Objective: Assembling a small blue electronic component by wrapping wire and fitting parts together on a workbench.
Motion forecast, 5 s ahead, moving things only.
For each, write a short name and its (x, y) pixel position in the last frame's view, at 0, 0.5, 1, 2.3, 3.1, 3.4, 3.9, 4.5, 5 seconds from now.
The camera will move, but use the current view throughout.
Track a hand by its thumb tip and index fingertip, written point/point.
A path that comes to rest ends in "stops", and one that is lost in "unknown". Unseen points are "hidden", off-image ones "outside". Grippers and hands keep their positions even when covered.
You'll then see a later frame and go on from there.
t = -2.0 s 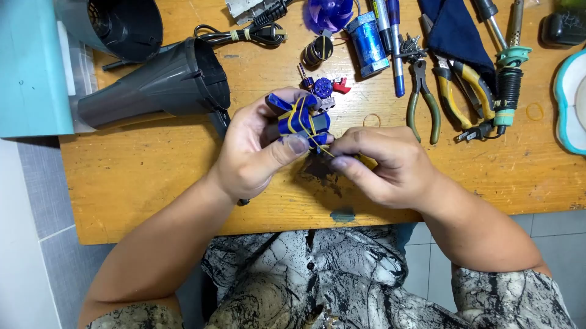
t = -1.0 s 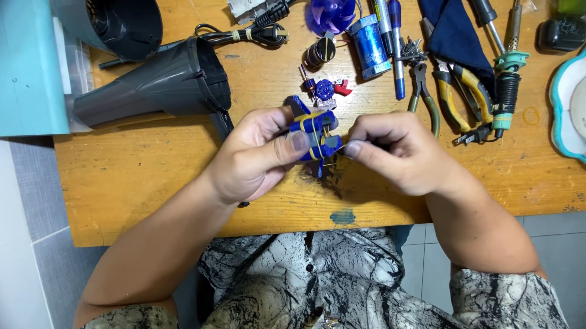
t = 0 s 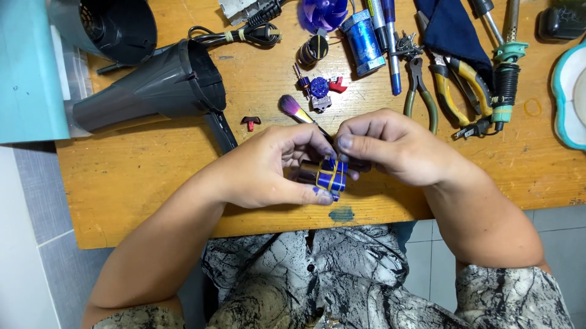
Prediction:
blue motor assembly with yellow rubber bands: (330, 175) (326, 159) (326, 156) (297, 108) (294, 105) (293, 107) (301, 134) (324, 162) (313, 131)
left hand: (327, 202)/(332, 163) (332, 186)/(328, 150) (335, 179)/(332, 144) (312, 125)/(292, 87) (286, 118)/(296, 89) (282, 102)/(299, 89) (286, 133)/(315, 112) (320, 183)/(343, 149) (315, 154)/(320, 103)
right hand: (342, 146)/(350, 165) (345, 142)/(345, 154) (353, 147)/(343, 150) (341, 146)/(348, 138) (340, 151)/(333, 139) (330, 181)/(341, 169) (346, 184)/(355, 187) (364, 133)/(381, 149) (461, 114)/(343, 111)

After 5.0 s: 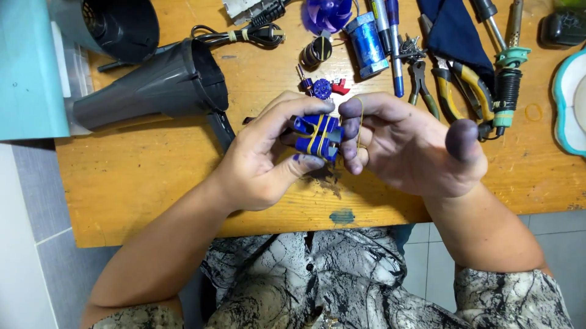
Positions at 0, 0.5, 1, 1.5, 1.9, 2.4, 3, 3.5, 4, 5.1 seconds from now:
blue motor assembly with yellow rubber bands: (318, 136) (323, 138) (331, 138) (335, 142) (331, 150) (330, 151) (323, 129) (324, 134) (317, 131) (323, 138)
left hand: (319, 159)/(325, 108) (324, 150)/(318, 119) (319, 145)/(329, 128) (310, 150)/(333, 139) (317, 155)/(332, 133) (328, 158)/(329, 135) (316, 139)/(322, 123) (315, 141)/(327, 130) (330, 147)/(314, 130) (332, 158)/(321, 126)
right hand: (468, 124)/(348, 117) (475, 157)/(345, 100) (486, 174)/(348, 101) (457, 193)/(339, 111) (452, 188)/(331, 120) (507, 152)/(346, 132) (437, 136)/(359, 139) (392, 152)/(368, 148) (369, 153)/(357, 160) (377, 137)/(342, 117)

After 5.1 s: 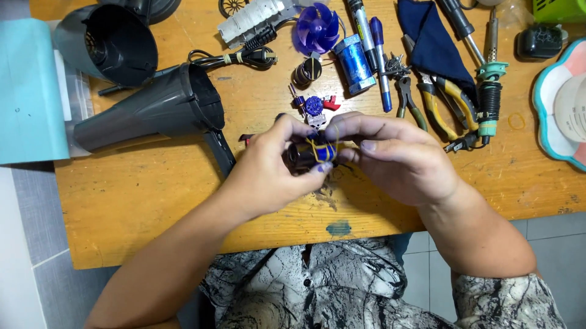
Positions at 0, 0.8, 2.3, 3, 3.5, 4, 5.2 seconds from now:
blue motor assembly with yellow rubber bands: (317, 152) (317, 153) (304, 134) (295, 127) (287, 116) (290, 123) (302, 128)
left hand: (326, 170)/(314, 140) (320, 163)/(322, 141) (310, 140)/(316, 113) (309, 144)/(299, 110) (297, 131)/(291, 104) (285, 129)/(290, 101) (302, 144)/(306, 107)
right hand: (367, 149)/(334, 131) (341, 144)/(331, 137) (329, 153)/(331, 149) (338, 180)/(316, 137) (328, 205)/(309, 155) (311, 184)/(311, 153) (324, 169)/(338, 162)

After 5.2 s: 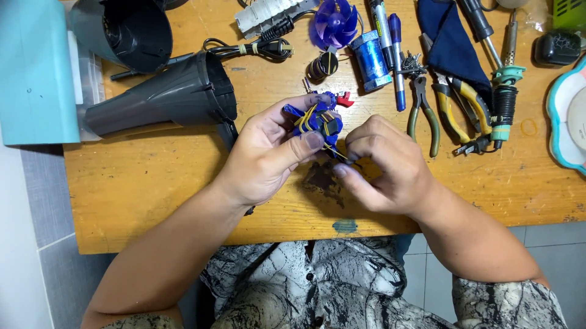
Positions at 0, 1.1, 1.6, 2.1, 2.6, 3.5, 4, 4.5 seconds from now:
blue motor assembly with yellow rubber bands: (318, 123) (328, 136) (336, 147) (339, 147) (338, 147) (343, 139) (335, 136) (413, 77)
left hand: (317, 139)/(322, 103) (326, 150)/(336, 112) (334, 173)/(339, 126) (334, 164)/(336, 130) (332, 163)/(336, 129) unknown
right hand: (337, 167)/(352, 160) (345, 155)/(354, 148) (343, 165)/(350, 123) (352, 158)/(354, 124) (350, 159)/(355, 126) (350, 147)/(353, 114) (346, 148)/(347, 113) (413, 88)/(422, 51)

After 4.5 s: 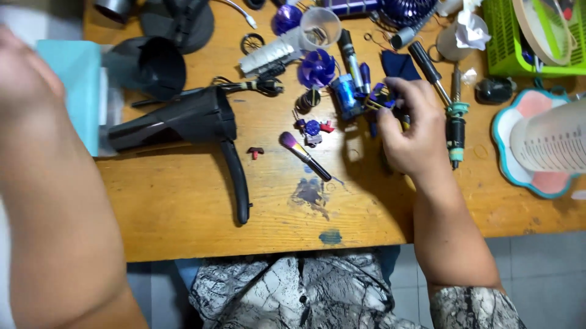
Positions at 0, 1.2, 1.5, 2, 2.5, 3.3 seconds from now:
blue motor assembly with yellow rubber bands: (382, 99) (289, 104) (287, 99) (271, 91) stops
small black and silver switch: (314, 140) (314, 140) (318, 131) (333, 131) (322, 146) (318, 146)
left hand: outside/(3, 23) (281, 124)/(287, 88) (283, 120)/(282, 76) (323, 164)/(326, 123) (314, 150)/(314, 146) (315, 158)/(308, 146)
right hand: (384, 108)/(389, 78) (345, 132)/(352, 93) (326, 146)/(315, 127) (336, 144)/(335, 129) (322, 160)/(323, 138) (325, 153)/(324, 138)

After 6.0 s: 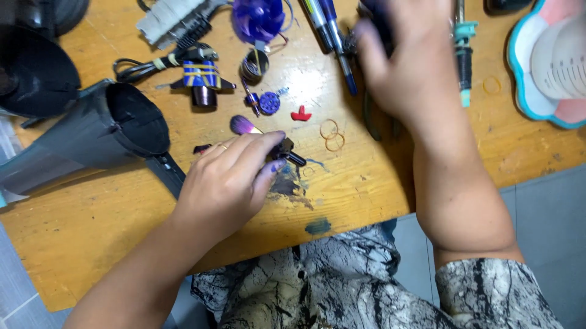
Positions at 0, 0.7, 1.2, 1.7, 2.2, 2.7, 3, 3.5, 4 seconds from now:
translucent blue fan impeller: (258, 18) (258, 18) (251, 22) (251, 15) outside (289, 80) (280, 109) (287, 100) (257, 145)
left hand: (272, 162)/(279, 138) (273, 168)/(289, 149) (277, 160)/(278, 140) (276, 160)/(283, 138) (271, 158)/(282, 137) (274, 151)/(281, 125) (268, 147)/(248, 119) (263, 156)/(217, 80) (265, 167)/(268, 105)

